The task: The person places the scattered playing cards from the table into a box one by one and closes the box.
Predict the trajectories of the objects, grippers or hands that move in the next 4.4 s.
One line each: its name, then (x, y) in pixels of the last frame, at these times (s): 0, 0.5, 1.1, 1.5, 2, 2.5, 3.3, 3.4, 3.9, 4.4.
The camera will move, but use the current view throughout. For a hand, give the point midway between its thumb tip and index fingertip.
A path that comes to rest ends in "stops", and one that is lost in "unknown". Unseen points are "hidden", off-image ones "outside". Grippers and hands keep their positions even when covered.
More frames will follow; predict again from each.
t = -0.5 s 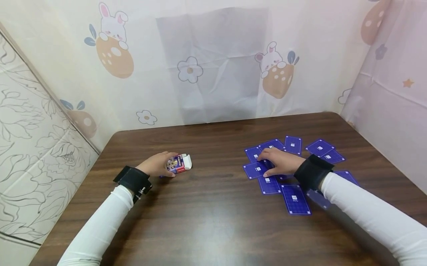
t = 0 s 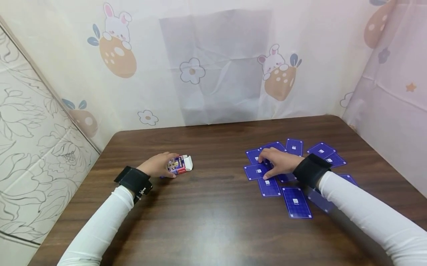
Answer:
purple and red card box: (175, 166) (176, 165) (178, 164) (180, 165) (186, 163) (197, 170) (204, 173) (205, 171) (207, 174) (210, 175)
blue playing card: (258, 171) (258, 171) (259, 170) (261, 174) (257, 169) (244, 167) (233, 170) (233, 171) (232, 174) (228, 176)
left hand: (184, 167) (184, 167) (184, 165) (187, 166) (193, 164) (205, 171) (213, 175) (214, 174) (216, 175) (220, 177)
right hand: (268, 171) (270, 172) (267, 171) (271, 167) (270, 161) (257, 160) (246, 162) (245, 163) (243, 166) (238, 167)

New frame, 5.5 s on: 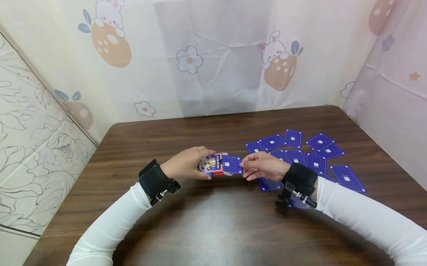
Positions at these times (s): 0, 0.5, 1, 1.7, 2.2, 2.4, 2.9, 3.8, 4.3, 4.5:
blue playing card: (268, 183) (268, 183) (268, 183) (268, 183) (268, 183) (268, 183) (268, 183) (264, 178) (268, 174) (267, 173)
left hand: (219, 166) (222, 167) (227, 167) (225, 168) (216, 168) (215, 168) stops
right hand: (248, 166) (244, 163) (239, 164) (243, 163) (259, 167) (263, 173) (271, 176) (272, 174) (277, 162) (280, 159)

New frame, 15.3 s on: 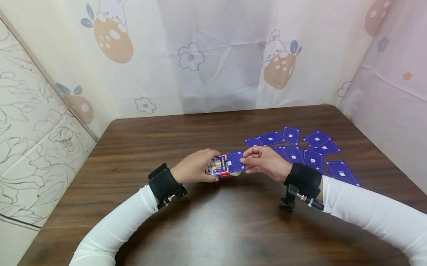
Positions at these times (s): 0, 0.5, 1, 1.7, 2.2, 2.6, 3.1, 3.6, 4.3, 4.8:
blue playing card: (280, 151) (280, 151) (280, 151) (280, 151) (280, 151) (280, 151) (281, 154) (282, 153) (290, 156) (282, 158)
right hand: (250, 159) (246, 162) (249, 160) (271, 157) (280, 159) (282, 158) (281, 158) (282, 158) (293, 144) (296, 148)

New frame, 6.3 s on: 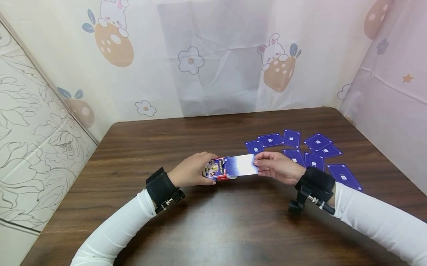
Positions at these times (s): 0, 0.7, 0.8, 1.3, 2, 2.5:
right hand: (261, 162) (254, 162) (253, 162) (250, 161) (263, 153) (282, 150)

